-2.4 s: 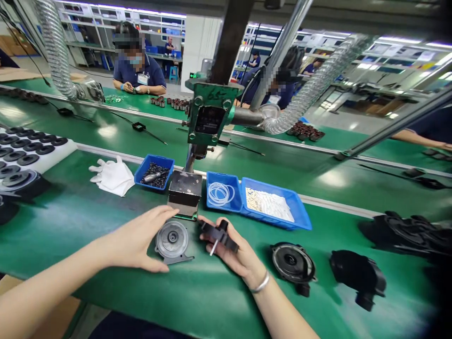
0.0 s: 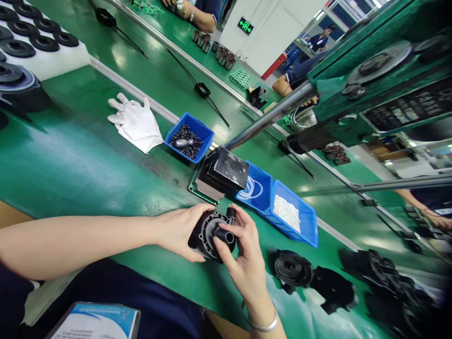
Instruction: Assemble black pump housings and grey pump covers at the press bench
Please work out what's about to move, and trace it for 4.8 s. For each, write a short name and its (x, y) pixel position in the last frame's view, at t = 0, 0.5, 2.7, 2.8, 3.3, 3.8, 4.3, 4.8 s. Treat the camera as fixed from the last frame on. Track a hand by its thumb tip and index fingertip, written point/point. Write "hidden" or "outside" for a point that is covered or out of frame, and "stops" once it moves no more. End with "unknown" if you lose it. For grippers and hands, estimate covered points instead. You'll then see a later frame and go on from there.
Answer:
grey pump cover: (198, 239) (198, 238) (254, 172) (253, 171) (250, 169) (250, 168) (240, 215) (214, 240)
black pump housing: (216, 235) (216, 235) (263, 162) (262, 162) (259, 159) (260, 157) (249, 203) (226, 233)
left hand: (203, 261)/(214, 209) (203, 259)/(215, 211) (251, 185)/(267, 147) (249, 185)/(265, 147) (247, 183)/(258, 146) (251, 183)/(258, 142) (237, 230)/(254, 190) (214, 263)/(227, 207)

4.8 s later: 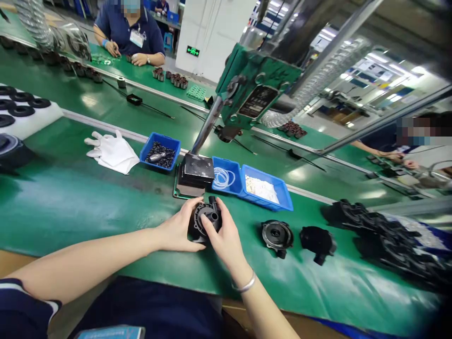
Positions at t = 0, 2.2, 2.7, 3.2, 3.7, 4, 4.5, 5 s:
black pump housing: (207, 219) (395, 250) hidden hidden hidden hidden hidden hidden
black pump housing: (317, 242) (317, 242) (300, 229) (231, 244) stops
right hand: (203, 217)/(216, 198) (380, 236)/(408, 246) (311, 221)/(302, 216) (288, 203)/(285, 197) (257, 185)/(259, 185) (258, 185)/(259, 186) (264, 181)/(265, 181) (286, 185)/(281, 180)

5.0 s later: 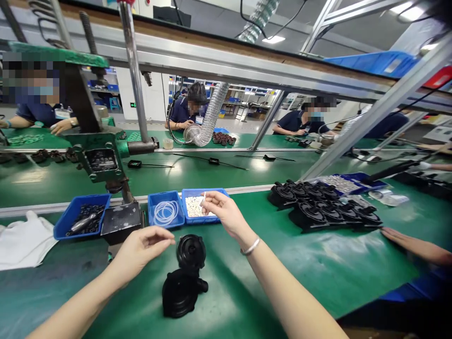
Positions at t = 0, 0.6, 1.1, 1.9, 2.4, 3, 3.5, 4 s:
black pump housing: (182, 292) (182, 292) (182, 292) (182, 292) (182, 292) (151, 275) (139, 264) (141, 264)
thin white shaft: (205, 199) (147, 268) (133, 278) (134, 277) (181, 256) (158, 257) (139, 271) (143, 272)
small cream washer: hidden (131, 272) (129, 278) (130, 273) (180, 251) (156, 254) (136, 268) (141, 269)
left hand: (172, 241)/(173, 238) (130, 271)/(140, 268) (128, 272)/(127, 278) (127, 275)/(129, 273) (155, 334)/(159, 277) (141, 300)/(145, 252) (128, 279)/(131, 245) (131, 286)/(135, 251)
right hand: (202, 202)/(200, 198) (147, 263)/(150, 265) (135, 281)/(130, 281) (139, 287)/(131, 283) (182, 259)/(182, 262) (159, 261)/(159, 260) (140, 276)/(139, 277) (146, 278)/(143, 277)

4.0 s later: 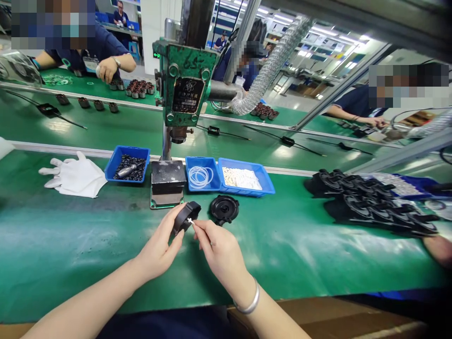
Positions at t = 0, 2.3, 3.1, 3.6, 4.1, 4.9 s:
black pump housing: (186, 217) hidden (199, 216) (183, 223) (184, 235) (185, 236)
grey pump cover: hidden outside (177, 240) (174, 246) (168, 245) (167, 248)
left hand: (183, 232)/(184, 205) outside (175, 265)/(176, 212) (173, 265)/(170, 206) (175, 268)/(173, 213) (175, 269)/(173, 214)

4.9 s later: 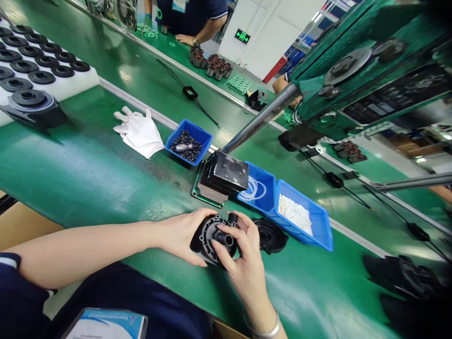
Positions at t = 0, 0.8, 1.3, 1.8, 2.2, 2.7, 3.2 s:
black pump housing: (218, 240) (220, 243) (246, 209) (257, 161) (255, 161) (254, 161) (226, 230)
grey pump cover: (201, 243) (203, 248) (238, 222) (250, 174) (248, 173) (245, 171) (217, 240)
left hand: (204, 268)/(218, 214) (203, 270)/(223, 224) (231, 237)/(253, 193) (253, 187)/(261, 148) (249, 186)/(256, 148) (251, 184)/(253, 145) (215, 247)/(231, 217)
right hand: (216, 240)/(219, 229) (215, 240)/(227, 223) unknown

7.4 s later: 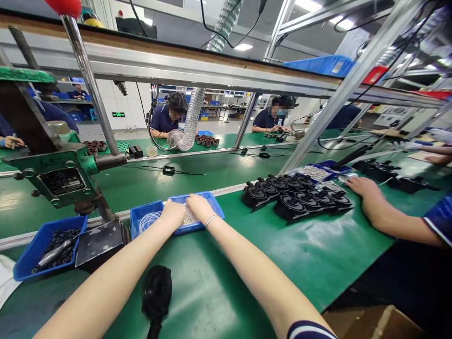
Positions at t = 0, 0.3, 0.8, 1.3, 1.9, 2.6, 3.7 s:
black pump housing: (157, 292) (157, 292) (157, 292) (157, 292) (157, 292) (157, 292) (145, 294)
thin white shaft: hidden hidden (193, 200) (174, 239) (129, 298) (125, 308) (164, 271)
small cream washer: hidden hidden hidden (148, 282) (125, 299) (123, 305) (162, 266)
left hand: (187, 218)/(181, 218) (188, 221)/(181, 220) (184, 214)/(185, 217) (149, 276)/(148, 277) (125, 292)/(128, 301) (123, 303)/(126, 299) (152, 323)/(143, 263)
right hand: (187, 209)/(189, 204) (185, 209)/(187, 204) (192, 196)/(192, 198) (174, 238)/(173, 234) (132, 296)/(134, 293) (133, 325)/(115, 323) (165, 274)/(165, 279)

